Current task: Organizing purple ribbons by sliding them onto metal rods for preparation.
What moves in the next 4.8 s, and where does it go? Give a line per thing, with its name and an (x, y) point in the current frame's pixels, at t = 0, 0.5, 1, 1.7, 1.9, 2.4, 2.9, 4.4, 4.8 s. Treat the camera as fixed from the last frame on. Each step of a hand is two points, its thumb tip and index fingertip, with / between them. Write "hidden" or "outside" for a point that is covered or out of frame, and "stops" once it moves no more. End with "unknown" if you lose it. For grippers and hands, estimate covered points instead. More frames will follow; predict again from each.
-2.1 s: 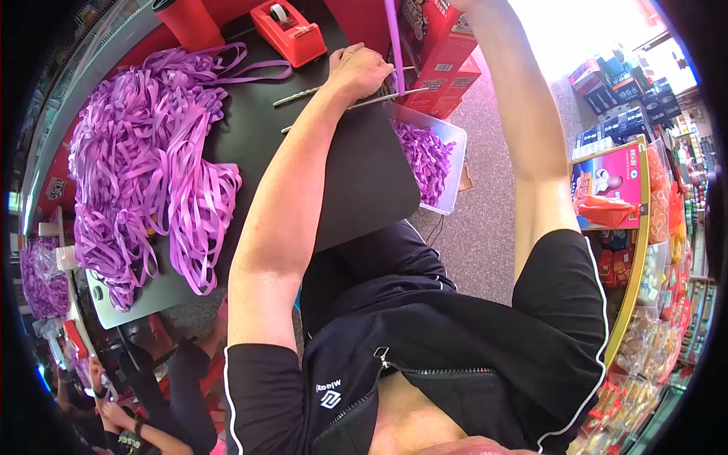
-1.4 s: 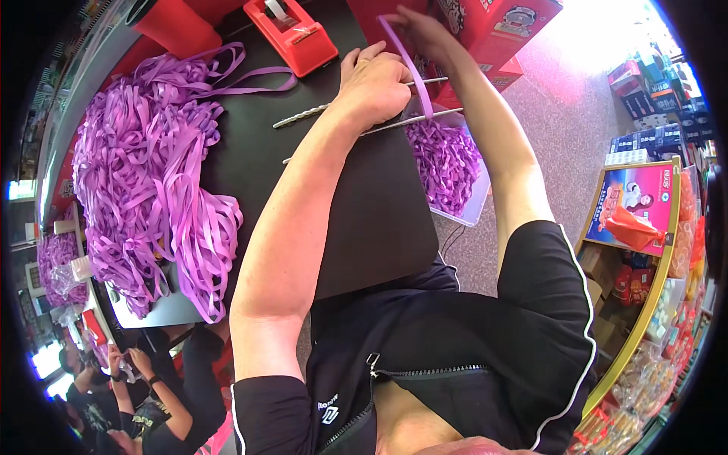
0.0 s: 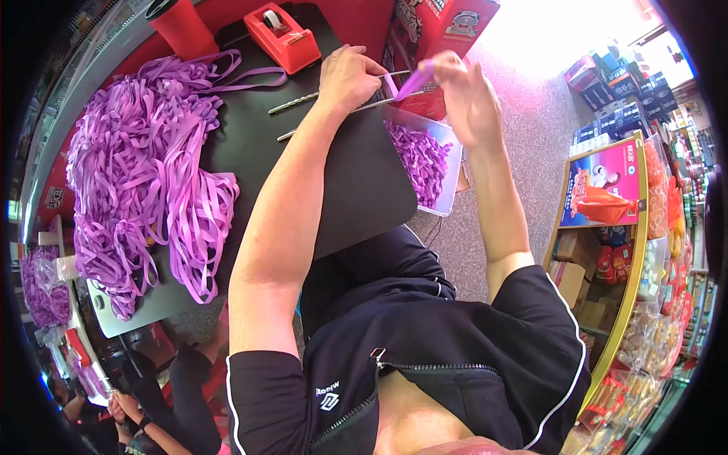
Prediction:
purple ribbon: (400, 89) (386, 75) (392, 95) (392, 90) (391, 88) (384, 88) hidden hidden hidden
left hand: (373, 79)/(383, 68) (372, 82)/(377, 69) (372, 82)/(382, 69) (394, 82)/(392, 89) (378, 58)/(405, 70) (350, 62)/(372, 69) (366, 58)/(400, 46) (351, 58)/(405, 44) (339, 55)/(392, 38)
right hand: (478, 62)/(426, 66) (398, 28)/(372, 42) (423, 105)/(398, 114) (426, 81)/(399, 102) (425, 81)/(398, 101) (339, 12)/(329, 15) (296, 7)/(307, 12) (312, 34)/(317, 37) (310, 34)/(321, 41)

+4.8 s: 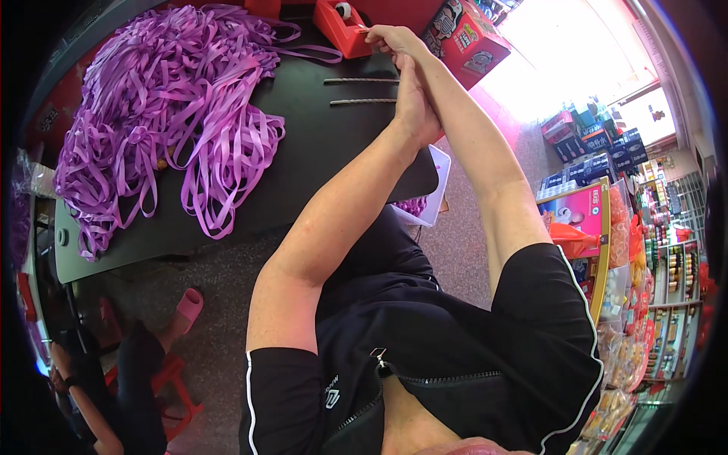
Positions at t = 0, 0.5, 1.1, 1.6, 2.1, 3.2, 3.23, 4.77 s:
left hand: (405, 54)/(443, 55) (390, 56)/(415, 60) (397, 62)/(402, 82) (405, 64)/(413, 94) (403, 57)/(426, 94) (400, 55)/(418, 99) (400, 55)/(418, 99) (404, 56)/(424, 99)
right hand: (366, 35)/(370, 44) (386, 37)/(382, 46) (440, 92)/(424, 87) (436, 93)/(426, 97) (434, 98)/(419, 90) (442, 96)/(437, 97) (441, 93)/(433, 97) (420, 80)/(414, 83)

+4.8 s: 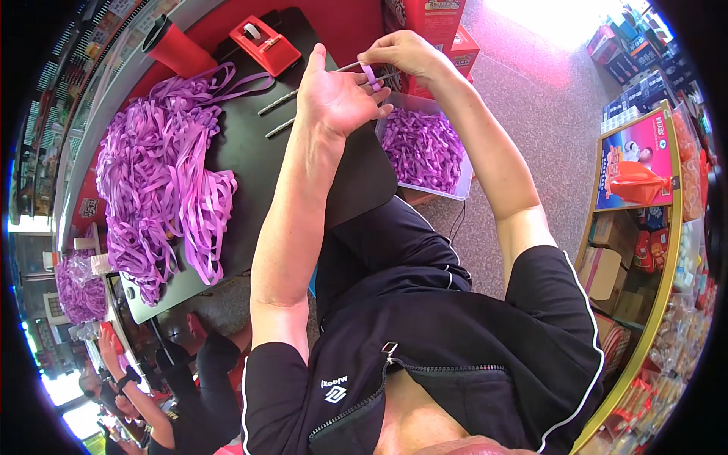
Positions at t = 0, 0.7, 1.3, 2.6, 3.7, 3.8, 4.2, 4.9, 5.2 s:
purple ribbon: (371, 76) (370, 75) (367, 75) (371, 75) (372, 76) (370, 76) (376, 80) (382, 73) (387, 80)
left hand: (319, 48)/(379, 74) (360, 63)/(381, 70) (349, 60)/(375, 65) (340, 53)/(374, 54) (348, 72)/(338, 52) (353, 90)/(334, 54) (369, 107)/(340, 66) stops
right hand: (362, 57)/(362, 61) (371, 53)/(373, 59) (367, 84)/(360, 86) (378, 68)/(384, 70) (378, 44)/(368, 61) (367, 51)/(362, 62) (369, 58)/(365, 65) (390, 61)/(386, 74) (371, 60)/(367, 63)

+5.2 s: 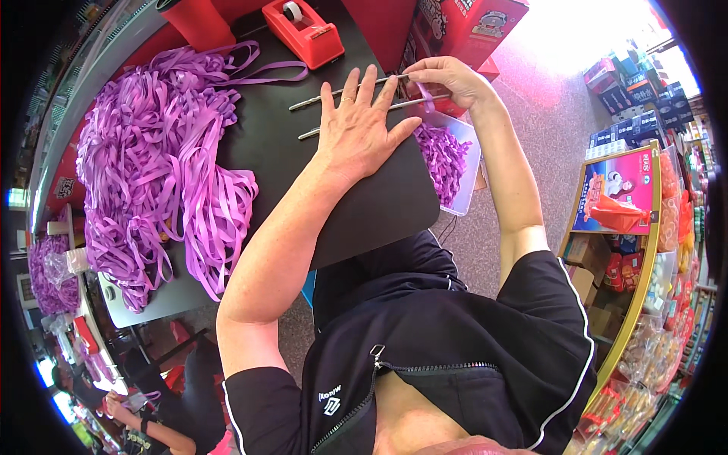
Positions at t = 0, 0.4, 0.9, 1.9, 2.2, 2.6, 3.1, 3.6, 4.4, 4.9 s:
purple ribbon: hidden hidden hidden hidden hidden (192, 161) (436, 83) (502, 114) (519, 144) (459, 101)
right hand: (415, 71)/(407, 73) (430, 77)/(418, 84) (440, 80)/(430, 75) (494, 54)/(486, 45) (292, 46)/(282, 41) (188, 157)/(187, 142) (531, 3)/(512, 10) (595, 90)/(574, 82) (531, 144)/(526, 122) (465, 86)/(462, 79)

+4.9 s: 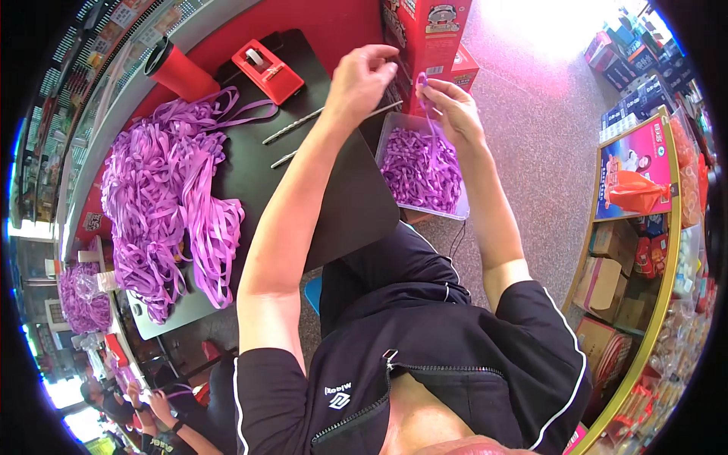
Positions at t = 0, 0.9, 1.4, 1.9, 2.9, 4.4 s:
purple ribbon: (427, 105) (398, 100) (383, 106) (376, 104) (390, 131) (392, 132)
left hand: (392, 68)/(395, 56) (352, 72)/(353, 62) (362, 78)/(361, 65) (368, 87)/(365, 76) (369, 87)/(368, 81) (369, 88)/(367, 83)
right hand: (428, 89)/(425, 83) (402, 85)/(405, 79) (390, 99)/(390, 92) (391, 97)/(387, 89) (403, 169)/(403, 169) (411, 167)/(412, 163)

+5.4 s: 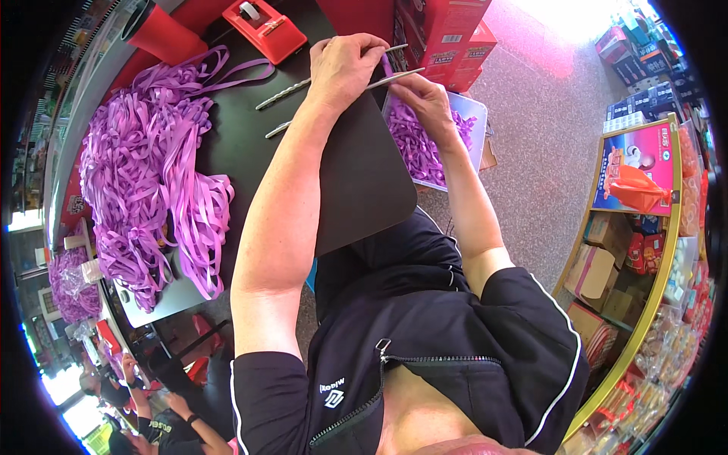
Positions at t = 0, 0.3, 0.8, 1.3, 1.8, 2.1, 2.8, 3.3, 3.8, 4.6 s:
purple ribbon: (388, 71) (392, 79) (396, 87) (424, 69) (378, 18) (380, 16) (376, 61) (382, 77) (386, 67) hidden
left hand: (382, 50)/(379, 44) (379, 51)/(379, 45) (381, 50)/(382, 43) (380, 53)/(385, 47) (396, 61)/(385, 56) (387, 50)/(379, 49) (372, 49)/(370, 55) (373, 47)/(359, 41) (379, 46)/(368, 40) (396, 41)/(389, 37)
right hand: (393, 87)/(388, 80) (400, 97)/(392, 92) (406, 116)/(398, 111) (424, 27)/(412, 37) outside outside (412, 61)/(403, 58) (395, 59)/(391, 52) (384, 76)/(385, 66) (415, 58)/(412, 47)

